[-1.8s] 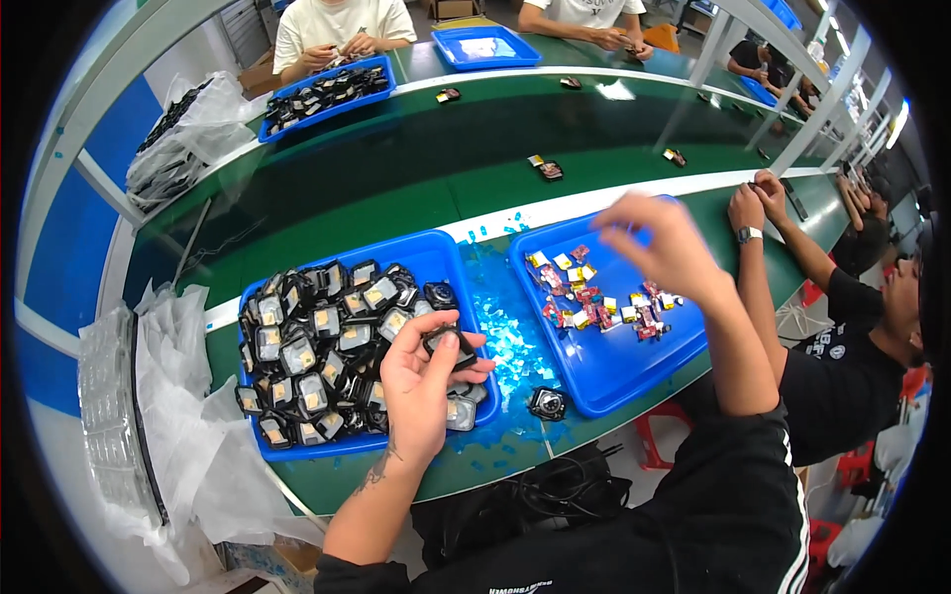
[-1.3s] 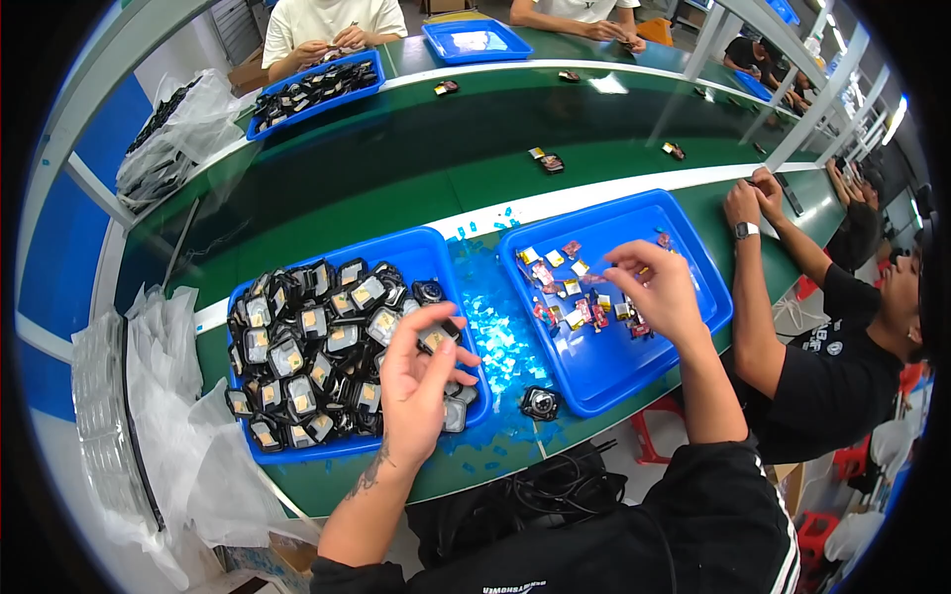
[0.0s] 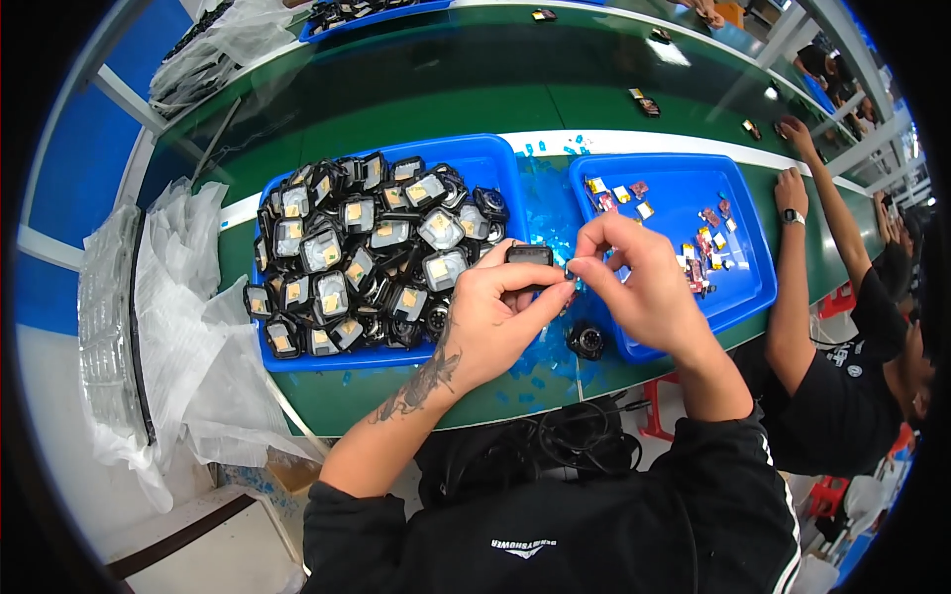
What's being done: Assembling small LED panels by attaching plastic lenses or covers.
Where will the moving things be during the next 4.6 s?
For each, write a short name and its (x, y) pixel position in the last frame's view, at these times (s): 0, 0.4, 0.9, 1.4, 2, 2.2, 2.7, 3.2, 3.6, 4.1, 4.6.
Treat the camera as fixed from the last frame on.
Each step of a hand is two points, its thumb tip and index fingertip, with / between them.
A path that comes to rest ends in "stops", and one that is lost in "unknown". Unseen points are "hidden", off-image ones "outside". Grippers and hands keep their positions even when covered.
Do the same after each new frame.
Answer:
black plastic housing: (529, 258) (508, 243) (504, 229) (521, 253) (496, 238) (516, 230) (544, 218) (565, 221) (544, 211) (557, 236) (565, 253)
red circuit board with battery: (571, 282) (552, 280) (568, 268) (554, 287) (502, 268) (522, 273) (548, 262) (574, 275) (561, 251) (578, 263) (585, 259)
left hand: (566, 295)/(563, 285) (546, 273)/(554, 269) (526, 257)/(519, 206) (527, 259)/(524, 229) (525, 251)/(527, 221) (537, 265)/(542, 217) (533, 270)/(539, 222) (526, 262)/(530, 217) (527, 271)/(551, 238) (542, 285)/(557, 258) (557, 291)/(564, 279)
right hand: (574, 266)/(583, 259) (585, 249)/(570, 231) (599, 252)/(593, 237) (548, 277)/(546, 263) (552, 259)/(548, 241) (558, 255)/(559, 243) (552, 258)/(555, 250) (548, 255)/(577, 241) (564, 283)/(569, 241) (577, 278)/(574, 263) (586, 273)/(581, 261)

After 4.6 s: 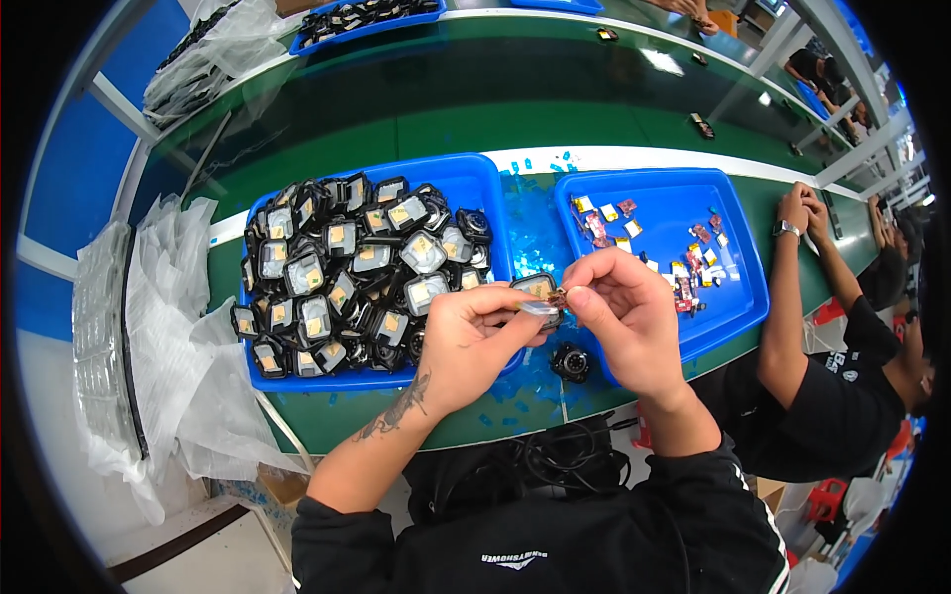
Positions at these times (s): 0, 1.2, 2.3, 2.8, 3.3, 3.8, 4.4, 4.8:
black plastic housing: (535, 291) (489, 156) (610, 123) stops
red circuit board with battery: (551, 301) (494, 170) (613, 118) stops
black plastic housing: (571, 362) (571, 362) (565, 358) (514, 299) (506, 288) (500, 271) (498, 290) (484, 268)
red circuit board with battery: hidden hidden hidden hidden (599, 263) (619, 254) (536, 320) (560, 308)
left hand: (540, 314)/(548, 301) (518, 296)/(454, 214) (494, 315)/(485, 280) (507, 290)/(521, 287) (501, 278)/(507, 248) (517, 288)/(513, 241) (527, 298)/(533, 291) (534, 305)/(521, 263)
right hand: (569, 297)/(564, 285) (537, 161)/(531, 118) (574, 381)/(574, 343) (611, 284)/(612, 273) (617, 269)/(614, 256) (624, 260)/(613, 260) (571, 295)/(567, 272) (580, 295)/(579, 278)

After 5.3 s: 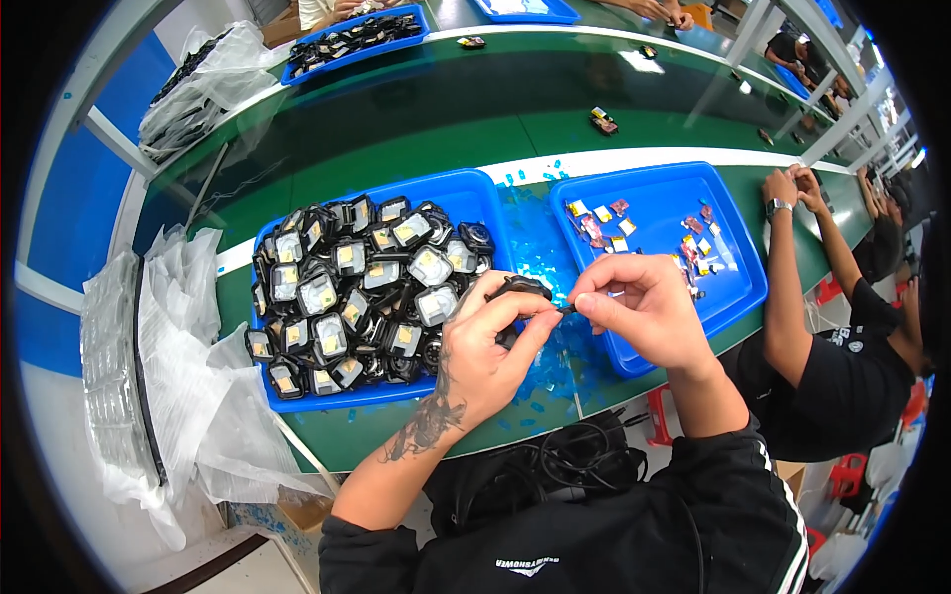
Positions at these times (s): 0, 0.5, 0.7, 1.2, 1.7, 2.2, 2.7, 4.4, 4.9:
black plastic housing: (522, 290) (528, 298) (525, 290) (515, 278) (516, 278) (535, 269) (535, 269) (553, 306) (544, 283)
red circuit board with battery: (565, 309) (566, 322) (562, 315) (549, 305) (531, 307) (542, 308) (539, 315) (561, 321) (546, 309)
left hand: (548, 320)/(546, 311) (555, 325)/(553, 313) (549, 317)/(544, 311) (525, 294)/(530, 281) (510, 287)/(499, 245) (528, 297)/(532, 253) (526, 299)/(532, 253) (549, 332)/(561, 319) (544, 320)/(549, 274)
right hand: (579, 301)/(576, 302) (571, 298)/(566, 319) (564, 285)/(566, 287) (565, 296)/(555, 279) (550, 305)/(536, 290) (547, 291)/(548, 280) (546, 288)/(549, 280) (581, 310)/(584, 299) (562, 305)/(582, 290)

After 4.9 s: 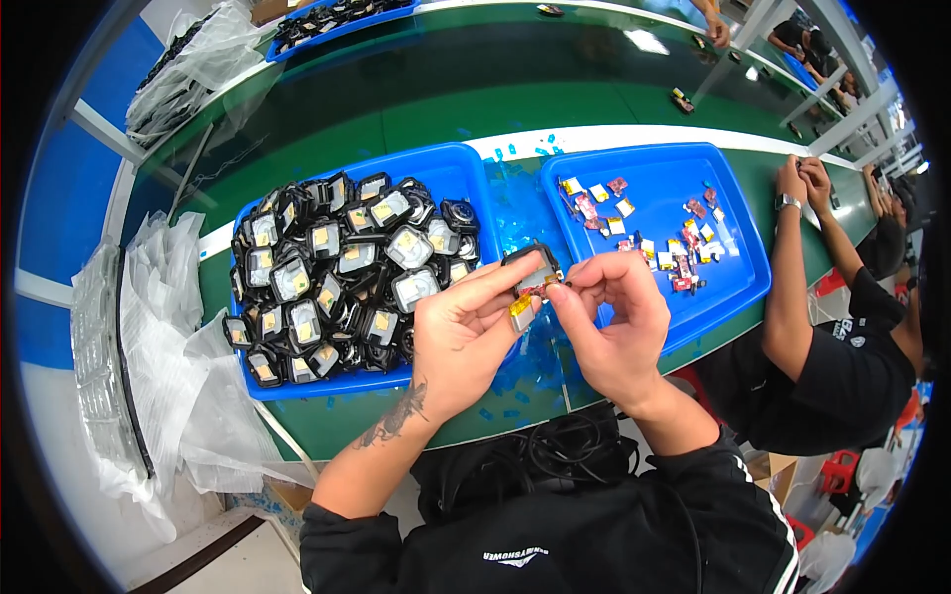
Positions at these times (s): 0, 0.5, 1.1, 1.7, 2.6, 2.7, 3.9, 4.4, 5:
black plastic housing: (532, 267) (516, 266) (514, 270) (536, 106) (610, 94) stops
red circuit board with battery: (533, 296) (525, 289) (528, 287) (515, 100) (590, 88) stops
black plastic housing: hidden hidden hidden hidden (445, 261) (443, 256) (516, 280) (501, 282) (477, 266)
red circuit board with battery: hidden hidden hidden hidden hidden hidden (561, 333) (562, 319) (540, 295)
left hand: (531, 308)/(537, 257) (521, 296)/(520, 240) (526, 295)/(521, 238) outside (438, 256)/(442, 232) (441, 253)/(449, 238) (562, 339)/(562, 310) (547, 325)/(543, 309) (518, 286)/(525, 278)
right hand: (551, 291)/(573, 276) (539, 285)/(551, 229) (539, 289)/(550, 222) (519, 105)/(527, 85) (507, 221)/(498, 191) (539, 215)/(528, 185) (570, 316)/(569, 299) (563, 297)/(563, 309) (557, 250)/(551, 236)

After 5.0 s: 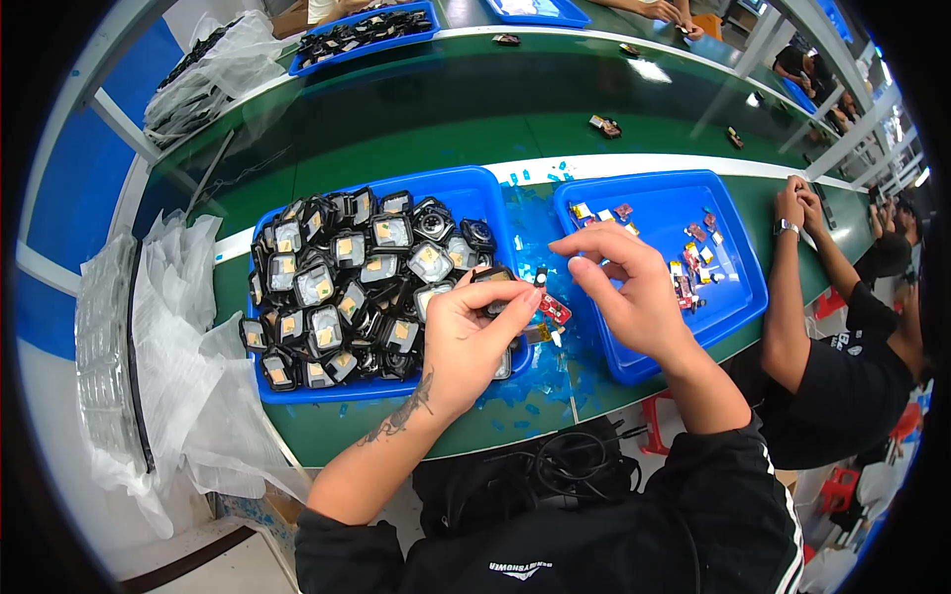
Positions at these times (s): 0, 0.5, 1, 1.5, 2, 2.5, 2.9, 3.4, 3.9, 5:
black plastic housing: (495, 281) (517, 280) (537, 272) (549, 281) (536, 268) (534, 283) (533, 289) (542, 300) (537, 293) (529, 125)
red circuit board with battery: (553, 309) (540, 303) (553, 310) (570, 322) (552, 296) (553, 313) (558, 319) (566, 327) (559, 311) (523, 135)
left hand: (533, 300)/(539, 294) (517, 300)/(513, 242) (532, 310)/(533, 252) (533, 316)/(535, 260) (524, 312)/(540, 277) (538, 321)/(550, 290) (538, 321)/(548, 301) (541, 334)/(546, 314) (542, 329)/(549, 306) (552, 329)/(561, 281)
right hand: (569, 268)/(563, 255) (554, 297)/(542, 279) (545, 297)/(546, 284) (551, 299)/(565, 294) (568, 308)/(567, 283) (569, 312)/(567, 299) (567, 319)/(568, 309) (574, 323)/(575, 313) (561, 320)/(570, 291) (537, 141)/(546, 112)

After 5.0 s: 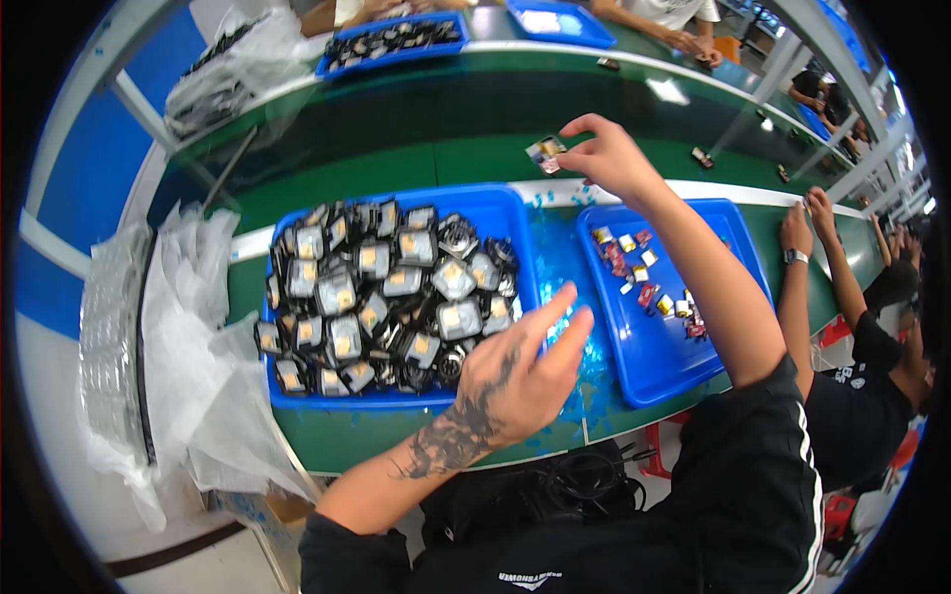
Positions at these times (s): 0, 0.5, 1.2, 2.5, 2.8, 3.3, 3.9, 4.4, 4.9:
black plastic housing: (551, 150) (621, 158) stops
red circuit board with battery: (545, 160) (616, 153) stops
black plastic housing: hidden hidden (482, 296) (514, 296) (537, 315) (535, 313) (524, 309) (541, 317) (529, 299)
red circuit board with battery: hidden hidden hidden (607, 316) (573, 352) (568, 330) (560, 324) (573, 337) (566, 330)
left hand: (567, 353)/(580, 308) (580, 383)/(612, 365) (490, 293)/(507, 285) (548, 335)/(555, 306) (571, 356)/(571, 334) (557, 343)/(561, 326) (551, 332)/(558, 322) (559, 347)/(569, 339) (525, 316)/(527, 262)
right hand: (557, 166)/(566, 136) (460, 235)/(463, 220) (608, 204)/(611, 197) (629, 288)/(633, 278) (581, 334)/(587, 324) (577, 330)/(589, 324) (583, 314)/(588, 297) (578, 328)/(572, 314) (573, 325)/(565, 307)

